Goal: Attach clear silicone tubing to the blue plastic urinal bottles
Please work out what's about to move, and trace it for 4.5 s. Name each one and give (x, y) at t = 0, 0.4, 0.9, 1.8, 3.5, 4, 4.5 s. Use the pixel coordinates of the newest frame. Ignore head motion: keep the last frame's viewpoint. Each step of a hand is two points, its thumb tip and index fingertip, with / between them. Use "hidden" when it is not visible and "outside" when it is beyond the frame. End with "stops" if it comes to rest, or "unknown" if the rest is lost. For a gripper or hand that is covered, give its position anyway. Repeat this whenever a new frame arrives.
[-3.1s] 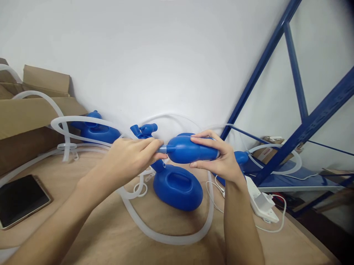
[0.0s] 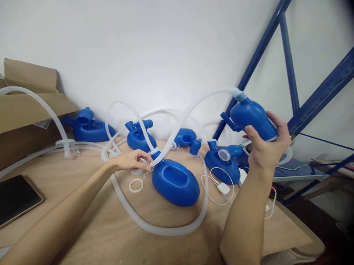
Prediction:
blue urinal collector cup: (253, 120) (247, 119) (268, 122) (253, 121) (238, 128) (186, 140) (192, 125)
clear corrugated tube: (178, 125) (175, 125) (179, 124) (161, 127) (123, 164) (84, 203) (110, 135)
metal spring hose clamp: (150, 167) (157, 162) (161, 156) (154, 139) (144, 143) (147, 143) (156, 117)
left hand: (154, 169)/(152, 169) (159, 166)/(159, 162) (159, 158)/(162, 155) (157, 135)/(155, 138) (147, 138)/(148, 132) (154, 146)/(153, 139) (139, 174)/(141, 151)
right hand: (244, 127)/(264, 112) (238, 126)/(258, 113) (264, 127)/(291, 129) (271, 124)/(279, 111) (253, 128)/(263, 103) (190, 143)/(197, 116) (201, 126)/(205, 116)

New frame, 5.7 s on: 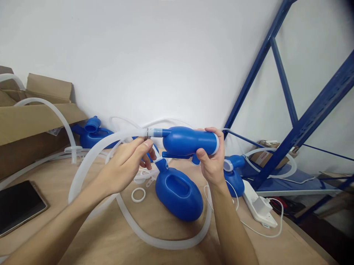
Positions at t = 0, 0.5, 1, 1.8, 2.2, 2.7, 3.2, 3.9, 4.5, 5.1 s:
blue urinal collector cup: (189, 142) (184, 144) (185, 145) (190, 149) (187, 151) (188, 148) (188, 147) (195, 147) (187, 150) (190, 149)
clear corrugated tube: (88, 162) (90, 159) (97, 158) (116, 217) (121, 224) (116, 225) (121, 228) (118, 223) (125, 229) (124, 228)
metal spring hose clamp: (148, 133) (147, 136) (148, 139) (151, 145) (156, 148) (156, 145) (155, 140) (151, 139) (155, 146) (152, 142)
left hand: (154, 137)/(153, 157) (150, 142)/(141, 161) (152, 144)/(137, 161) (160, 152)/(140, 164) (161, 154)/(143, 164) (156, 150)/(142, 164) (155, 145)/(145, 163) (148, 145)/(137, 160) (153, 151)/(140, 164) (151, 149)/(140, 162)
right hand: (198, 150)/(205, 131) (187, 157)/(202, 136) (187, 158)/(203, 140) (190, 166)/(209, 156) (186, 167)/(204, 162) (188, 165)/(207, 157) (187, 164)/(201, 162) (195, 162)/(213, 158) (188, 167)/(203, 165) (190, 166)/(207, 162)

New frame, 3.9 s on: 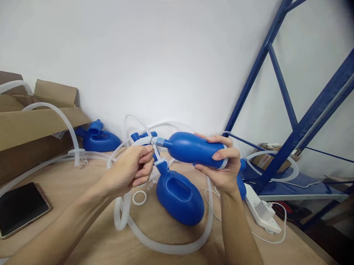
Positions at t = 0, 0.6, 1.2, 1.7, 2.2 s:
blue urinal collector cup: (195, 149) (187, 153) (190, 151) (191, 152) (194, 148)
clear corrugated tube: (121, 223) (127, 228) (127, 228) (127, 229) (116, 216)
metal spring hose clamp: (153, 142) (157, 148) (154, 145) (158, 148) (163, 138)
left hand: (150, 147)/(139, 162) (154, 154)/(142, 166) (153, 152)/(142, 164) (155, 148)/(145, 164) (158, 154)/(148, 142)
right hand: (195, 165)/(212, 160) (188, 169)/(202, 167) (190, 168)/(206, 164) (191, 167)/(207, 162) (193, 160)/(206, 145)

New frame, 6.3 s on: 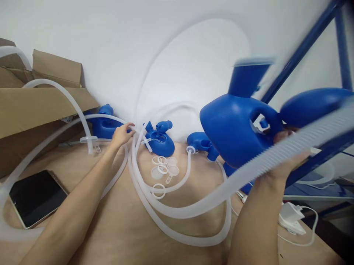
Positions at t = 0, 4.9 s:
blue urinal collector cup: (316, 107) (230, 151)
clear corrugated tube: (205, 205) outside
blue urinal bottle: (238, 129) (219, 171)
clear corrugated tube: (41, 147) (36, 162)
left hand: (134, 131)/(134, 126) (153, 170)/(158, 164)
right hand: (276, 133)/(281, 133) (270, 150)/(278, 139)

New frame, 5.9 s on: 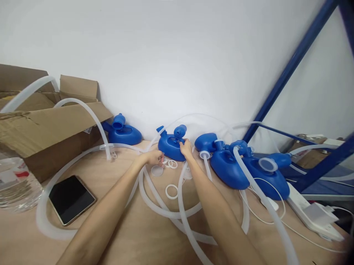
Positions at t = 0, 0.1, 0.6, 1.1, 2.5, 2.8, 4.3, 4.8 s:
blue urinal bottle with cup: (173, 146) (178, 140) (204, 162) (203, 173) (216, 182) (211, 183) hidden (206, 191)
large white plastic ring: (165, 160) (166, 161) (163, 149) (187, 154) hidden hidden hidden (206, 216)
small white plastic ring: (173, 164) (173, 164) (173, 164) (173, 164) hidden hidden (170, 165) (202, 154)
left hand: (165, 164)/(164, 161) (166, 164)/(165, 161) (167, 154)/(164, 148) (191, 163)/(189, 150) (196, 194)/(200, 193) (194, 197)/(203, 199) (174, 192)/(174, 181) (211, 162)/(207, 149)
right hand: (181, 141)/(183, 140) (187, 139)/(188, 137) (212, 151)/(209, 146) (214, 163)/(209, 158) unknown

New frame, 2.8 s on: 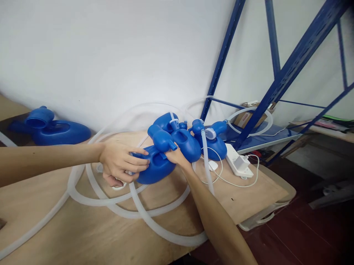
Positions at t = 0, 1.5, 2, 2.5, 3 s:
blue urinal bottle with cup: (155, 162) hidden (156, 170) hidden hidden
small white plastic ring: hidden (120, 155) (142, 136) (145, 145) (139, 141)
left hand: (125, 182)/(134, 182) (119, 182)/(124, 170) (140, 143)/(143, 130) (147, 155)/(153, 135) (141, 148)/(144, 133)

